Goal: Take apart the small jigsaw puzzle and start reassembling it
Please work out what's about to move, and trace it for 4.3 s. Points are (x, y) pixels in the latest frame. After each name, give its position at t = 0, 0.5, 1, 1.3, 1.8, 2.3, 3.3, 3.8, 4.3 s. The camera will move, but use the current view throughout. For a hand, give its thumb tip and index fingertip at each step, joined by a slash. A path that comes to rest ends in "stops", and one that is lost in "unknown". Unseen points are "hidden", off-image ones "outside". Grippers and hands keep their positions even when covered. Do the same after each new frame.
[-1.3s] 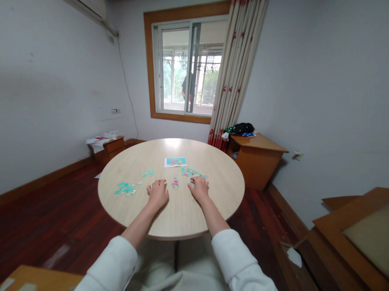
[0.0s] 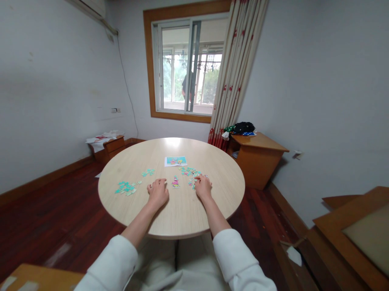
joined pink jigsaw section: (175, 183) (175, 183) (175, 183) (175, 183) (174, 185) (173, 185) (175, 192) stops
teal jigsaw piece: (190, 184) (191, 183) (182, 180) (179, 181) stops
left hand: (164, 189)/(166, 181) (171, 192)/(179, 185) (169, 192)/(177, 186) (170, 192)/(177, 188) (170, 190)/(176, 191) (169, 192)/(176, 189) (170, 191)/(174, 195) (165, 186)/(169, 188) (171, 185)/(173, 183)
right hand: (199, 181)/(194, 179) (194, 183)/(189, 182) (181, 180)/(180, 177) (181, 182)/(179, 182) (179, 183)/(179, 183) (190, 178)/(187, 174) (185, 180)/(185, 180) (185, 181)/(184, 181) (182, 184)/(178, 185)

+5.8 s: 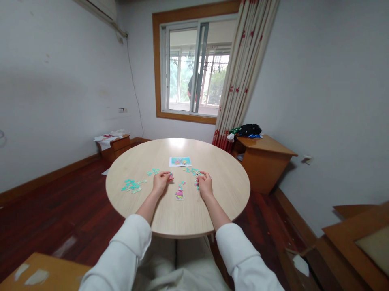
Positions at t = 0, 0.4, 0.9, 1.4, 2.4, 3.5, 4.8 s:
pink jigsaw piece: (171, 175) (171, 177) (171, 177) (172, 178) (172, 177) (172, 178) (177, 187)
left hand: (172, 173)/(170, 173) (171, 173)/(169, 174) (172, 175)/(170, 173) (174, 176)/(172, 175) (173, 176)/(171, 176) (173, 177)/(171, 176) (177, 186)/(176, 186)

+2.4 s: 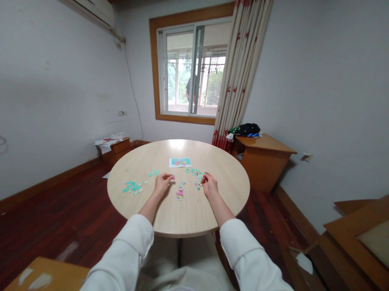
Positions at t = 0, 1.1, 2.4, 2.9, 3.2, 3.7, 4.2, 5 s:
pink jigsaw piece: (173, 178) (173, 178) (179, 187) (178, 189) stops
left hand: (174, 176)/(172, 176) (174, 177)/(172, 177) (178, 186)/(177, 186) (178, 187)/(181, 183) (178, 188)/(181, 186) (179, 189)/(180, 188) stops

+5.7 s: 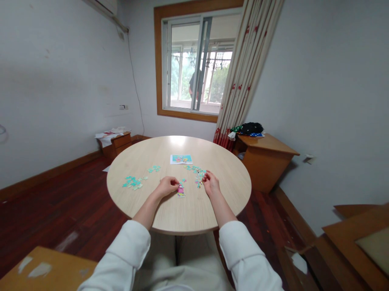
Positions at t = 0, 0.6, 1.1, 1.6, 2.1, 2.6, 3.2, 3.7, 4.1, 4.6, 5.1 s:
left hand: (179, 187)/(179, 186) (178, 187)/(179, 186) (179, 185)/(180, 182) (175, 181)/(180, 179) (169, 178)/(174, 177) (170, 178)/(175, 178) (171, 178)/(175, 178) (171, 179)/(175, 178) (171, 179)/(175, 178) (176, 179)/(179, 178) (181, 183)/(183, 179)
right hand: (205, 171)/(208, 172) (205, 171)/(208, 172) (205, 171)/(207, 172) (185, 183)/(183, 180) (187, 182)/(188, 183) (188, 181)/(187, 181) (189, 181)/(188, 180) (188, 182)/(189, 181) (189, 182)/(187, 180) (189, 180)/(185, 178) (189, 179)/(189, 177)

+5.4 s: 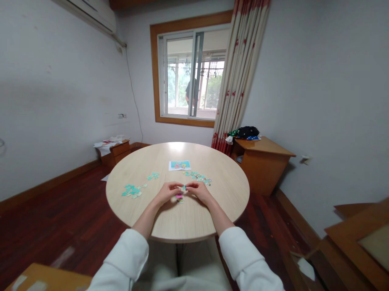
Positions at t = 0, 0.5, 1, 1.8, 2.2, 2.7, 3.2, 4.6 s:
teal jigsaw piece: (184, 188) (183, 191) (183, 191) (174, 182) (177, 188) (177, 190) stops
left hand: (182, 191)/(184, 187) (185, 191)/(184, 189) (186, 195)/(186, 191) (175, 182)/(174, 181) (175, 187)/(177, 185) (174, 189)/(176, 187) stops
right hand: (186, 189)/(186, 188) (184, 191)/(186, 190) (184, 190)/(186, 190) (185, 188)/(187, 189) (185, 188)/(187, 188) (185, 187)/(187, 188) (185, 188)/(186, 189) (191, 181)/(187, 179)

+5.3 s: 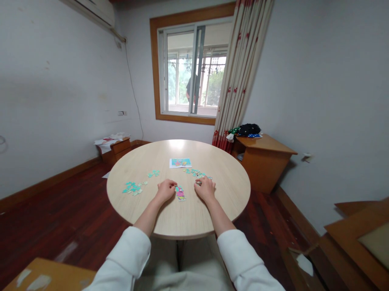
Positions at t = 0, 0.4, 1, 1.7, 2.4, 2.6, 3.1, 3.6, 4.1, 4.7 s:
teal patterned jigsaw piece: (198, 183) (196, 184) (196, 183) (189, 185) (184, 188) (184, 188) (184, 189) (184, 189) (183, 190) (177, 191)
left hand: (172, 186)/(177, 186) (172, 187)/(177, 188) (173, 187)/(178, 188) (180, 186)/(181, 186) (181, 188)/(183, 188) (181, 188)/(183, 188) (181, 188)/(183, 188) (182, 188)/(183, 189) (181, 189)/(182, 190) (177, 192)/(176, 193)
right hand: (197, 184)/(196, 182) (196, 185)/(197, 185) (196, 185)/(198, 184) (189, 184)/(188, 182) (186, 188)/(186, 181) (186, 188)/(186, 183) stops

